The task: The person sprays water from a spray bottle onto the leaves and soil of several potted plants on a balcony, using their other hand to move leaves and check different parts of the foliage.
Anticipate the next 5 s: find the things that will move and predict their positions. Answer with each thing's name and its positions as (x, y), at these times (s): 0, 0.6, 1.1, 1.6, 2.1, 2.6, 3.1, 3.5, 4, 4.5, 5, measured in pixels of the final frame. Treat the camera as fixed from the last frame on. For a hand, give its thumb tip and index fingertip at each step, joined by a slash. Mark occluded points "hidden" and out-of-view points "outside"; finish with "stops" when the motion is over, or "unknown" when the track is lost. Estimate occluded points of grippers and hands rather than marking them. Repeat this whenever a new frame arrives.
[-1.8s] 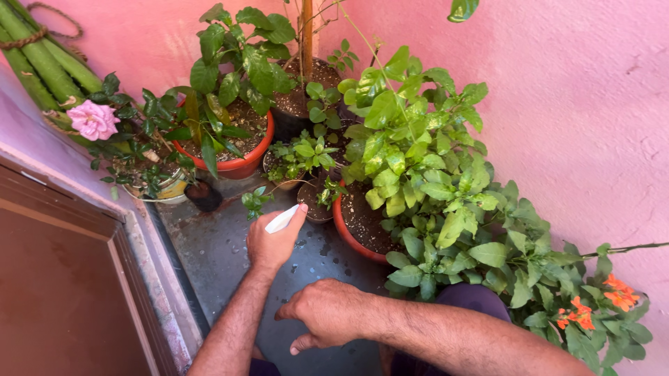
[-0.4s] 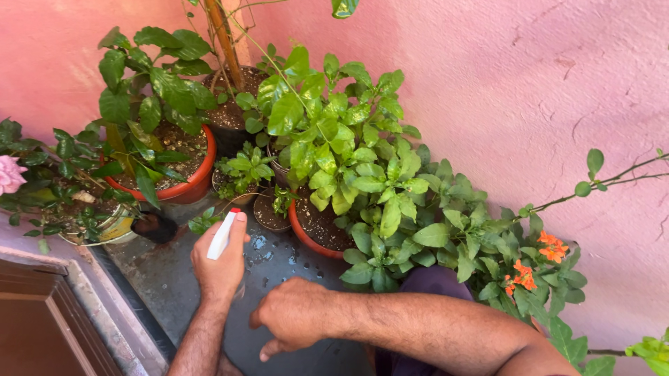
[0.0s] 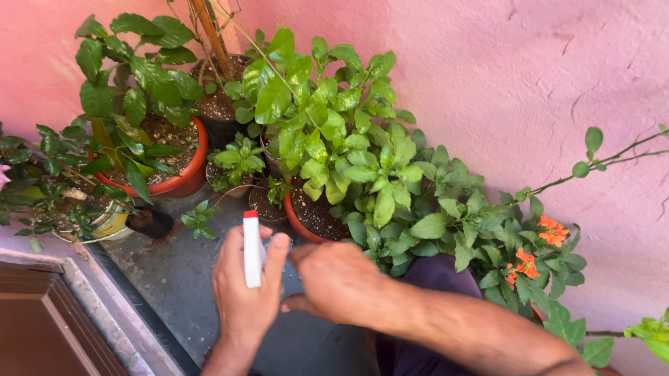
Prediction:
clear spray bottle with white and red trigger head: (252, 254) (395, 283) (438, 267) (439, 255) (428, 254) (429, 249) (432, 253) (431, 252) stops
left hand: (283, 239)/(263, 235) (424, 342)/(375, 245) (377, 189)/(363, 183) (381, 193)/(377, 187) (385, 197)/(380, 192) (384, 199)/(379, 193) (382, 200)/(376, 194) (381, 199)/(376, 195) (379, 202)/(375, 197) stops
right hand: (289, 317)/(300, 268) (370, 298)/(376, 240) (434, 251)/(422, 247) (425, 238)/(418, 242) (413, 237)/(403, 244) (419, 232)/(407, 243) (422, 229)/(411, 253) (421, 233)/(410, 250) (415, 233)/(407, 246) (405, 242)/(403, 252) (404, 241)/(403, 246)

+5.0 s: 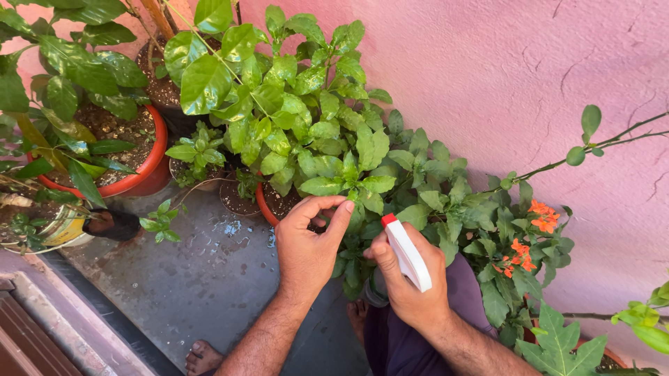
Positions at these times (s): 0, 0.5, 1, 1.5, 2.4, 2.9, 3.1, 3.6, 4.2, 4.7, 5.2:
clear spray bottle with white and red trigger head: (402, 259) (396, 260) (392, 259) (391, 263) (393, 266) (391, 265) (392, 265) (395, 270) (402, 279) (402, 278) (393, 281)
left hand: (348, 206)/(343, 200) (327, 202)/(321, 202) (324, 201)/(316, 199) (326, 203)/(316, 187) (326, 204)/(321, 194) (325, 204)/(323, 196) (334, 209)/(329, 197) (345, 214)/(338, 197) (335, 206)/(333, 199) (317, 200)/(318, 196) (311, 199)/(313, 196)
right hand: (376, 246)/(377, 249) (374, 244)/(366, 252) (369, 242)/(366, 254) (370, 247)/(368, 258) (368, 249)/(367, 263) (364, 252)/(375, 215) (364, 253)/(384, 205) (369, 256)/(390, 213) (374, 263)/(387, 226) (373, 263)/(385, 230) (366, 269)/(380, 232)

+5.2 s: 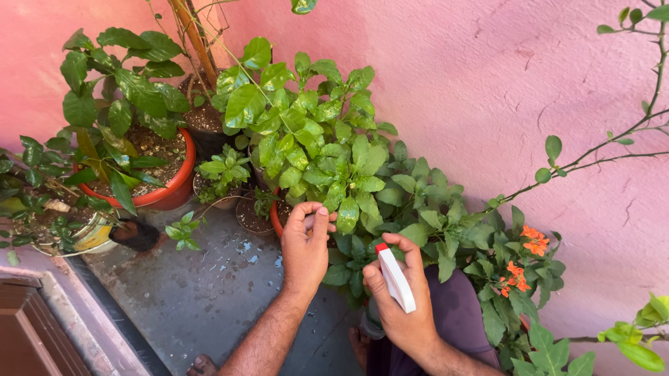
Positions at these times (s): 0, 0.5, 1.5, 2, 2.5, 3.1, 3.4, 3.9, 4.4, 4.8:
clear spray bottle with white and red trigger head: (392, 282) (401, 278) (421, 270) (430, 276) (466, 280) (402, 298) (298, 278) (270, 274) (271, 273) (258, 273)
left hand: (324, 211)/(326, 209) (312, 209)/(315, 206) (315, 211)/(318, 210) (324, 215)/(326, 215) (412, 311)/(419, 266) (404, 311)/(393, 266) (326, 272)/(327, 257) (295, 245)/(297, 264) (287, 241)/(297, 259) (273, 240)/(283, 256)
right hand: (369, 269)/(382, 240) (378, 259)/(386, 237) (399, 254)/(412, 219) (404, 255)/(420, 216) (434, 276)/(461, 226) (394, 374)/(409, 227) (352, 289)/(352, 213) (300, 338)/(302, 290) (302, 338)/(306, 286) (365, 235)/(363, 231)

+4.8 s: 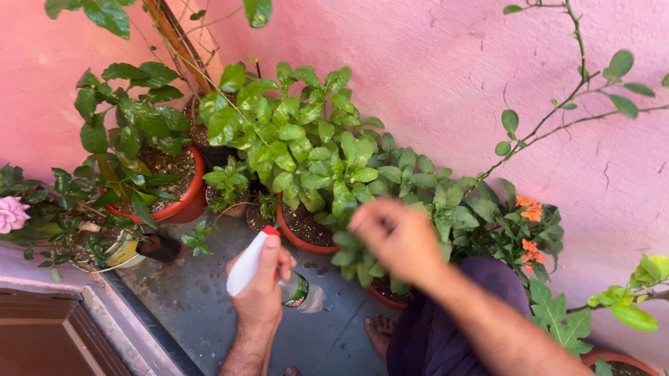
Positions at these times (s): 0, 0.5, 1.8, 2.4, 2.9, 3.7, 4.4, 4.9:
clear spray bottle with white and red trigger head: (263, 268) (267, 273) (282, 266) (284, 269) (283, 267) (290, 265) (291, 261) (290, 258)
left hand: (273, 238)/(285, 252) (284, 248)/(290, 262) (309, 245)/(307, 253) (311, 247)/(307, 260) (312, 244)/(305, 253) (319, 246)/(312, 252) (319, 244)/(312, 253) (317, 242)/(308, 249)
right hand: (359, 226)/(359, 223) (391, 132)/(362, 137) (410, 142)/(378, 138) (406, 145)/(375, 142) (389, 157)/(372, 146) (337, 212)/(333, 177) (336, 219)/(328, 183) (331, 221)/(329, 185)

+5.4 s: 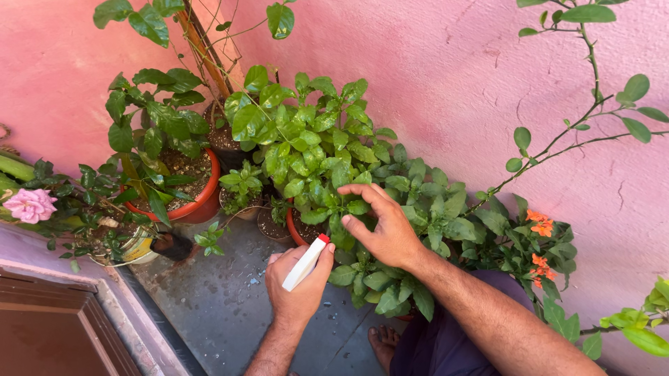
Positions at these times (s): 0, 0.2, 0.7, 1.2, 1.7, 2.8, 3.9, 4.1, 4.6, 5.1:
clear spray bottle with white and red trigger head: (304, 265) (308, 266) (299, 265) (288, 270) (288, 268) (287, 265) (277, 259) (270, 254) (268, 255) (287, 258)
left hand: (331, 249)/(324, 258) (335, 252)/(324, 259) (327, 250)/(320, 253) (317, 250)/(314, 265) (313, 247)/(311, 255) (312, 246)/(312, 263) (298, 236)/(300, 257) (280, 226)/(296, 237) (284, 228)/(293, 244) (311, 234)/(313, 243)
right hand: (347, 221)/(342, 190) (354, 208)/(345, 186) (366, 197)/(355, 167) (367, 193)/(348, 180) (381, 181)/(350, 211) (389, 176)/(360, 206) (386, 176)/(357, 200) (386, 177)/(358, 199) (385, 177)/(358, 194) (412, 170)/(377, 156)

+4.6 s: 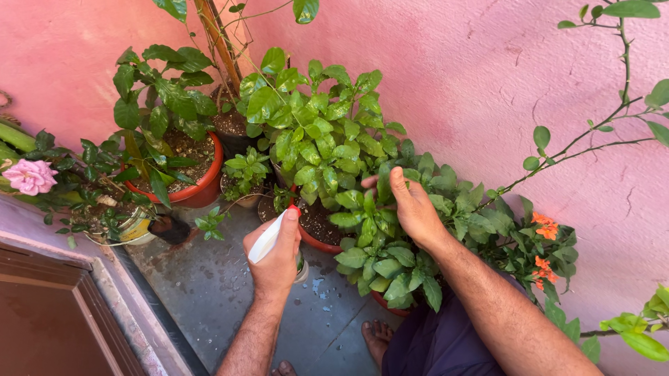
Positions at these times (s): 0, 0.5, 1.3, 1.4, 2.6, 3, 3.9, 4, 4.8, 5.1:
clear spray bottle with white and red trigger head: (276, 240) (295, 244) (315, 253) (324, 256) (312, 254) (292, 247) (280, 238) (278, 239) (285, 228) (342, 211)
left hand: (293, 214)/(300, 231) (320, 221)/(321, 231) (341, 236)/(334, 256) (352, 242)/(341, 255) (339, 236)/(331, 253) (311, 225)/(312, 246) (286, 218)/(303, 231) (282, 214)/(298, 243) (288, 210)/(299, 196) (354, 260)/(323, 199)
right hand: (398, 170)/(367, 185) (427, 163)/(389, 149) (403, 165)/(387, 175) (402, 166)/(386, 177) (408, 165)/(386, 172) (420, 159)/(384, 165) (414, 165)/(389, 159) (413, 167)/(390, 155) (309, 281)/(307, 234) (342, 248)/(333, 214)

